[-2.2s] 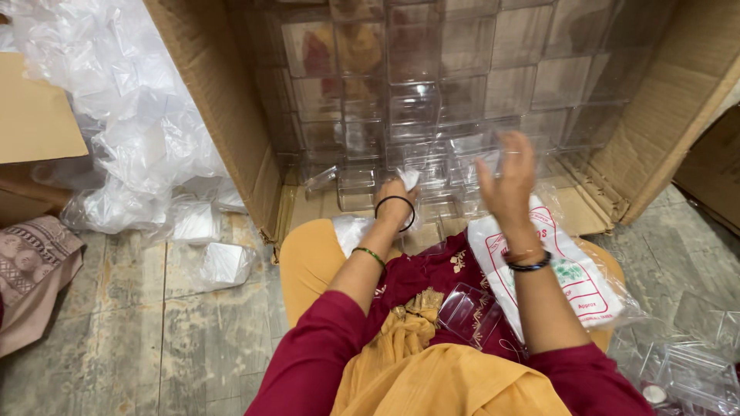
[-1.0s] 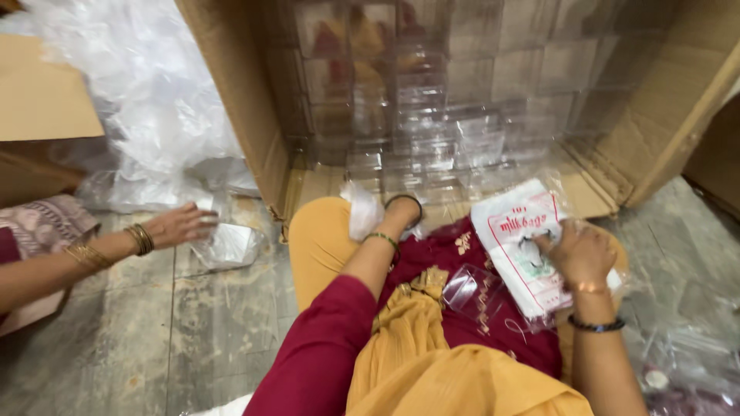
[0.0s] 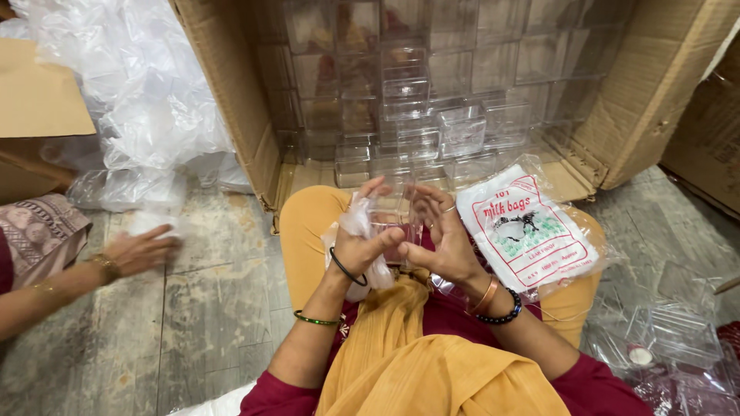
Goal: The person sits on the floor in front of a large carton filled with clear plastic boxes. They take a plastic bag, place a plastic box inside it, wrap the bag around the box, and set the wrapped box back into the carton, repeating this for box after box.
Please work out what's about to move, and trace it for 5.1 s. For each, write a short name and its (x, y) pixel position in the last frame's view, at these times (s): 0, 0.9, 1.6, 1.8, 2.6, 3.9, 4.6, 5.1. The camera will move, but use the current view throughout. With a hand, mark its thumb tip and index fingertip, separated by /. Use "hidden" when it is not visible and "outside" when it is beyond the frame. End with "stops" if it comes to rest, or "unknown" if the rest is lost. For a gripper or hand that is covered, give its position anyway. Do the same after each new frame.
crumpled thin plastic bag: (361, 240) (369, 244) (335, 194) (319, 215) (334, 326) (321, 237) (318, 215) (327, 206)
clear plastic box: (393, 220) (455, 188) (556, 133) stops
clear plastic box: hidden hidden hidden hidden hidden hidden outside (346, 154)
left hand: (398, 235)/(378, 180) (395, 202)/(396, 202) (358, 155)/(355, 152) (341, 194)/(351, 193) (270, 370)/(283, 354) (330, 203)/(334, 195) (321, 176)/(325, 183) (338, 157)/(333, 153)
right hand: (404, 250)/(418, 189) (448, 213)/(472, 167) (461, 215)/(472, 180) (441, 298)/(434, 266) (359, 175)/(354, 150) (349, 106)/(338, 75) outside (356, 185)/(355, 151)

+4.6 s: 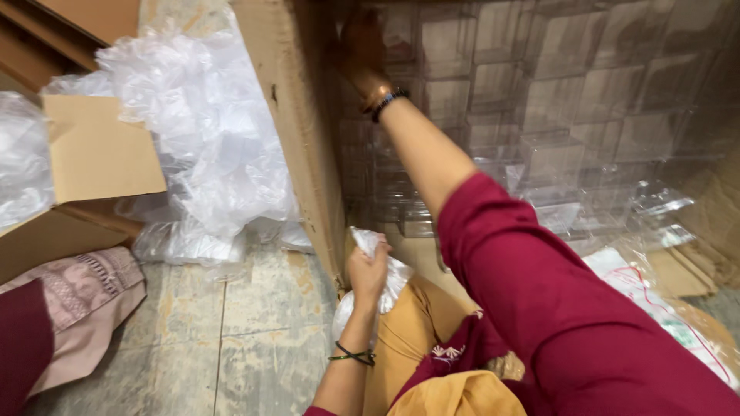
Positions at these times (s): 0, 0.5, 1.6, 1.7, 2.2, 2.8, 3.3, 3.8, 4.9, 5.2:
crumpled thin plastic bag: (376, 277) (390, 273) (377, 274) (354, 303) (341, 339) (369, 357) (376, 353) (381, 301) (419, 320) (431, 322)
clear plastic box lid: hidden (545, 374) (545, 374) (545, 374) (545, 374) (545, 374) (545, 374) (545, 374) (545, 374) (530, 369)
clear plastic box: (353, 40) (416, 223) (435, 106) hidden hidden hidden hidden hidden hidden hidden
clear plastic box: hidden hidden hidden hidden (349, 78) (346, 77) (349, 59) (424, 240) (660, 336) (651, 351)
left hand: (381, 237)/(383, 243) (406, 224)/(396, 215) (368, 244)/(371, 240) (342, 278)/(346, 274) (345, 308)/(348, 305) (379, 324)/(384, 324) (385, 320)/(389, 319) (403, 266)/(395, 245) (492, 293)/(471, 277) (505, 342)/(494, 326)
right hand: (323, 38)/outside (428, 260)/(431, 227) (423, 143)/(423, 102) (370, 131)/(361, 79) (333, 114)/(315, 49) (321, 109)/(321, 35) (318, 73)/(325, 13) (448, 248)/(467, 210) (639, 335)/(654, 311) (607, 354)/(658, 325)

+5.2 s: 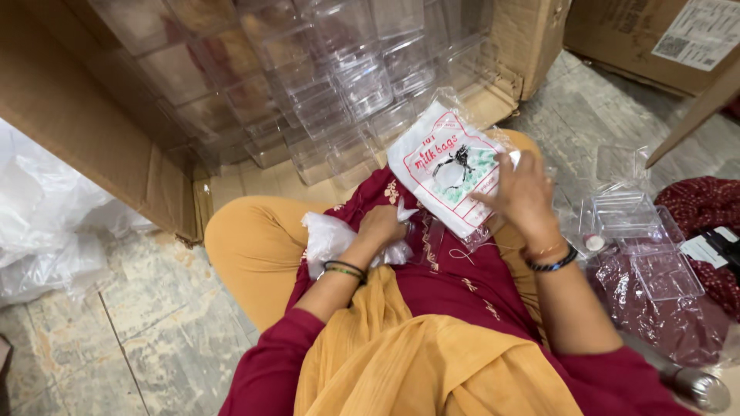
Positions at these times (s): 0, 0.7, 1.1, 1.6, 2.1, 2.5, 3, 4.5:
crumpled thin plastic bag: (338, 238) (340, 236) (346, 251) (329, 248) (329, 250) (335, 254) (324, 256) (290, 186)
clear plastic box lid: (414, 237) (375, 217) (368, 220) (350, 241) (353, 234) (351, 232) (340, 236) (463, 10)
clear plastic box: (499, 179) (384, 201) (378, 208) (366, 218) (370, 216) (369, 214) (358, 218) (458, 27)
left hand: (404, 226)/(393, 217) (365, 202)/(351, 187) (371, 223)/(368, 201) (341, 249)/(321, 184) (369, 253)/(335, 182) (377, 254)/(340, 186) (374, 258)/(338, 186) (278, 140)/(274, 124)
right hand: (471, 197)/(500, 156) (378, 235)/(382, 173) (392, 230)/(366, 176) (424, 205)/(384, 159) (384, 258)/(378, 196) (386, 258)/(378, 198) (385, 262)/(376, 200) (436, 40)/outside

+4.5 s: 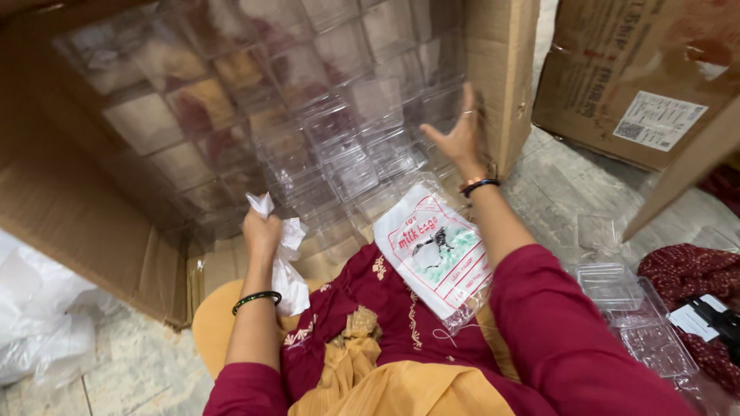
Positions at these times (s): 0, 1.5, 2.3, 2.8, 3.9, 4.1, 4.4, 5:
crumpled thin plastic bag: (283, 254) (282, 252) (303, 328) (301, 333) (274, 229) (267, 327) (305, 366) (307, 356)
clear plastic box lid: (437, 110) (406, 87) hidden hidden hidden hidden hidden hidden
clear plastic box: (437, 113) (406, 92) hidden hidden hidden hidden hidden hidden
left hand: (273, 211)/(269, 195) (273, 205)/(274, 192) (275, 317)/(278, 328) (274, 322)/(276, 330) (258, 193)/(261, 177) (246, 273)/(256, 262) (265, 336)/(271, 325) (279, 333)/(281, 327)
right hand: (418, 123)/(470, 73) (381, 96)/(403, 57) (168, 135)/(126, 86) (173, 144)/(125, 94) (418, 69)/(445, 37) (348, 106)/(361, 75) (194, 186)/(167, 152) (123, 166)/(105, 121)

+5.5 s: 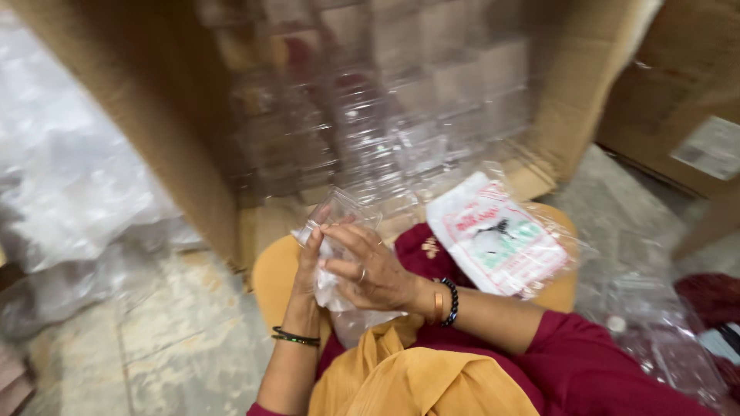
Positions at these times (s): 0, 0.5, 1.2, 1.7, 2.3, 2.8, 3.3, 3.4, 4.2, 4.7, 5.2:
crumpled thin plastic bag: (335, 283) (380, 280) (357, 279) (383, 256) (284, 232) (300, 217) (314, 255) (351, 277) (306, 195) (283, 240) (368, 286)
clear plastic box: (345, 225) (398, 221) (486, 147) hidden hidden hidden hidden hidden hidden hidden hidden
clear plastic box: hidden hidden hidden (391, 180) (426, 185) (412, 204) (422, 208) (440, 199) (416, 214) (405, 224) (401, 255)
clear plastic box lid: hidden hidden hidden hidden hidden hidden hidden (395, 256) (449, 294) stops
clear plastic box half: hidden hidden hidden hidden hidden hidden hidden hidden (258, 161) (246, 204) (376, 254)
left hand: (315, 234)/(327, 212) (380, 239)/(377, 192) (348, 230)/(346, 228) (384, 213)/(376, 205) (280, 200)/(263, 201) (300, 191)/(285, 197) (310, 224)/(312, 215) (366, 251)/(365, 241) (272, 164)/(275, 168) (222, 214)/(244, 210) (363, 255)/(344, 226)
right hand: (333, 273)/(326, 238) (392, 259)/(406, 203) (460, 154)/(509, 131) (373, 195)/(411, 160) (397, 192)/(444, 156) (388, 225)/(425, 174) (401, 231)/(440, 174) (414, 223)/(458, 167) (398, 235)/(429, 179) (390, 256)/(407, 193) (406, 280)/(391, 217)

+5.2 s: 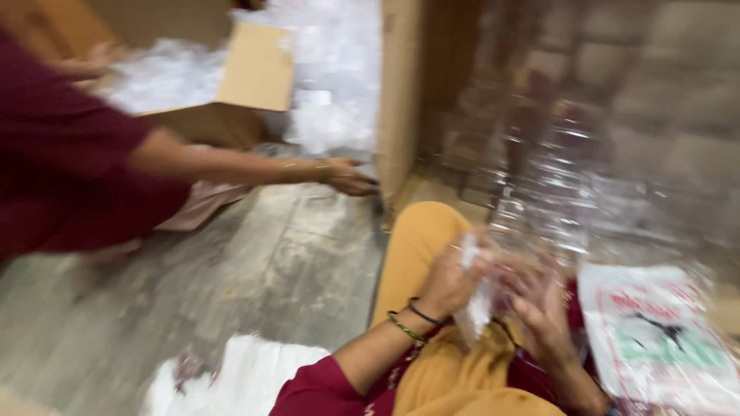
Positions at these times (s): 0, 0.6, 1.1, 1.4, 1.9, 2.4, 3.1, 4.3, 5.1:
crumpled thin plastic bag: (474, 289) (495, 297) (489, 319) (455, 338) (474, 320) (501, 263) (469, 247) (423, 155) (440, 234)
clear plastic box: (523, 283) (541, 294) (529, 298) (497, 324) (512, 309) (627, 225) hidden hidden hidden
clear plastic box lid: (551, 350) (551, 350) (551, 350) (551, 350) (551, 350) (551, 350) (542, 351) (538, 361) (555, 338)
clear plastic box half: (499, 268) (516, 275) (517, 289) (489, 316) (506, 303) (627, 225) hidden hidden hidden
clear plastic box: hidden hidden hidden hidden hidden hidden hidden (430, 125) (486, 212)
left hand: (488, 258)/(485, 229) (530, 309)/(523, 237) (524, 312)/(529, 258) (490, 302)/(508, 283) (501, 328)/(521, 278) (527, 222)/(507, 208) (474, 211)/(468, 205) (446, 123)/(433, 111) (459, 204)/(459, 192)
right hand: (515, 303)/(534, 248) (521, 321)/(559, 270) (498, 335)/(528, 274) (486, 363)/(519, 291) (497, 344)/(535, 287) (625, 221)/(675, 203) (524, 336)/(547, 310) (534, 344)/(529, 335) (535, 321)/(566, 296)

